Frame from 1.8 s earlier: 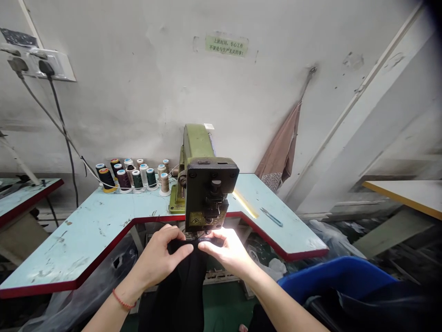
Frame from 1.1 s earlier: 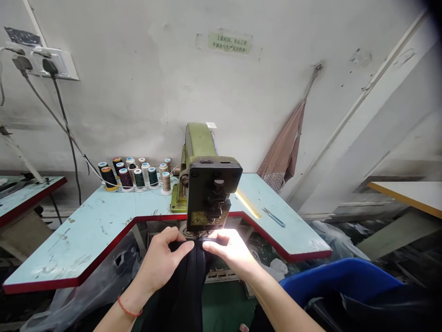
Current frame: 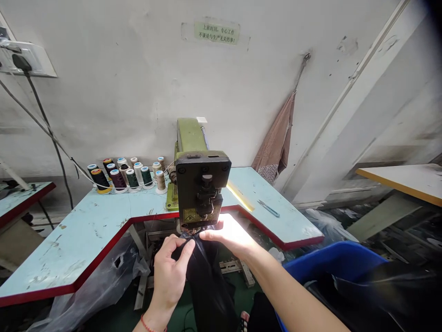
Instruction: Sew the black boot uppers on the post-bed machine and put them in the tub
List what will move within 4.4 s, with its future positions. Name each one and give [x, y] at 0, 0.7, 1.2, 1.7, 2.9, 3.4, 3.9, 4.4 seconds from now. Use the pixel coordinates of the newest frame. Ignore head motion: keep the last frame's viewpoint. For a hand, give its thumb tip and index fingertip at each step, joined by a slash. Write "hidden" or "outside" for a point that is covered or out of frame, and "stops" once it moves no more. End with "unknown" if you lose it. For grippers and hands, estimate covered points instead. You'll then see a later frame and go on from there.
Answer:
black boot upper: [209, 286] [185, 280] [179, 280] [179, 288] [208, 279] [182, 305] [191, 298] [163, 328]
left hand: [192, 239]/[190, 250] [176, 241]/[168, 253] [160, 263]/[160, 264] [183, 240]/[176, 252] [155, 284]/[156, 249] unknown
right hand: [199, 235]/[202, 233] [198, 240]/[203, 242] [189, 256]/[191, 258] [195, 240]/[198, 247] [170, 291]/[166, 295] [198, 256]/[202, 256] [198, 316]/[193, 296] outside/[176, 330]

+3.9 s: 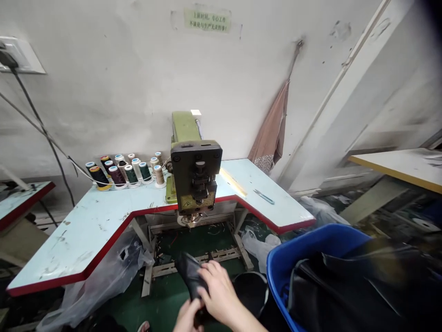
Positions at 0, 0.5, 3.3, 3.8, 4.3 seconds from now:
black boot upper: [193, 279] [171, 305] [91, 215] stops
black boot upper: hidden hidden [433, 253] [297, 268] [230, 256]
right hand: [200, 296]/[195, 279] [194, 315]/[181, 310] [420, 223]/[435, 231] [253, 287]/[260, 283] [245, 236]/[250, 236]

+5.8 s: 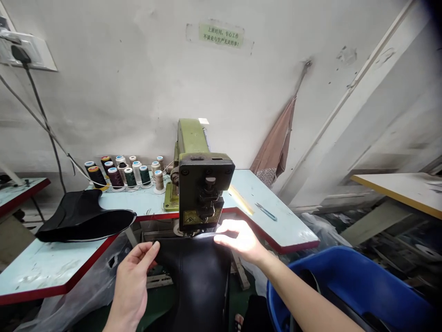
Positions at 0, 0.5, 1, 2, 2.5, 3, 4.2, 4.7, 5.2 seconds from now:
black boot upper: [199, 281] [207, 283] [213, 275] [166, 287] [157, 275] [165, 299] [199, 283] [196, 284] [184, 290]
left hand: [160, 242]/[155, 246] [186, 247]/[181, 258] [190, 240]/[186, 251] [149, 236]/[140, 249] [143, 231]/[137, 239] [179, 242]/[173, 247] [191, 242]/[185, 252] [185, 243]/[181, 251] [167, 249]/[161, 257]
right hand: [213, 236]/[217, 240] [219, 238]/[227, 240] [236, 233]/[241, 236] [204, 240]/[205, 239] [194, 244]/[201, 242] [190, 242]/[199, 241] [201, 237]/[204, 234] [205, 240]/[205, 234] [191, 244]/[200, 244]

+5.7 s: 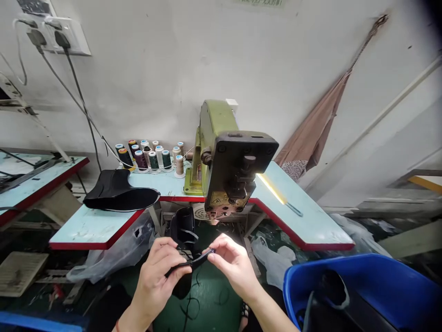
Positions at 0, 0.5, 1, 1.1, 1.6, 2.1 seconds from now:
black boot upper: [184, 244] [200, 245] [217, 259] [220, 259] [237, 283] [226, 314]
blue thread snips: [294, 208] [288, 206] [229, 270] [228, 284] [209, 276] hidden
left hand: [188, 265]/[187, 267] [208, 272]/[208, 274] [216, 295]/[218, 296] [214, 293]/[216, 292] [198, 273]/[198, 260] [205, 267]/[212, 261]
right hand: [208, 257]/[210, 253] [286, 202]/[282, 201] [229, 275]/[221, 270] [230, 293]/[218, 288] [206, 270]/[197, 271] [216, 272]/[213, 262]

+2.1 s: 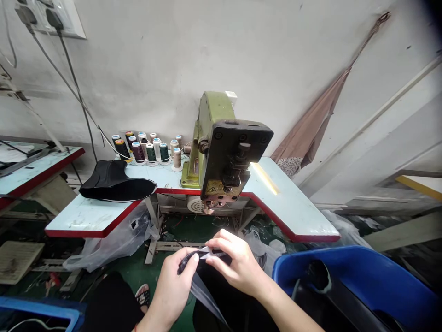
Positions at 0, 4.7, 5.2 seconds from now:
black boot upper: [218, 293] hidden [102, 200]
black boot upper: hidden outside [339, 280]
right hand: [209, 256]/[206, 248] [292, 285]/[287, 256] [297, 253]/[310, 271]

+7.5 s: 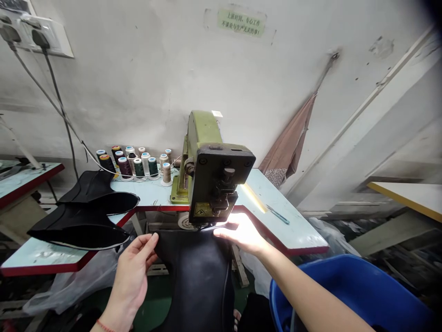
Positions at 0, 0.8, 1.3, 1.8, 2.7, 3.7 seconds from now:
black boot upper: [199, 277] [185, 282] [177, 283] [180, 276] [195, 273] [203, 276]
left hand: [160, 233]/[156, 238] [193, 232]/[185, 244] [180, 231]/[172, 243] [182, 231]/[175, 241] [190, 235]/[185, 244] [193, 234]/[189, 241]
right hand: [213, 232]/[214, 231] [206, 237]/[199, 219] [203, 237]/[202, 238] [200, 238]/[200, 233] [206, 236]/[209, 235] [212, 232]/[214, 231]

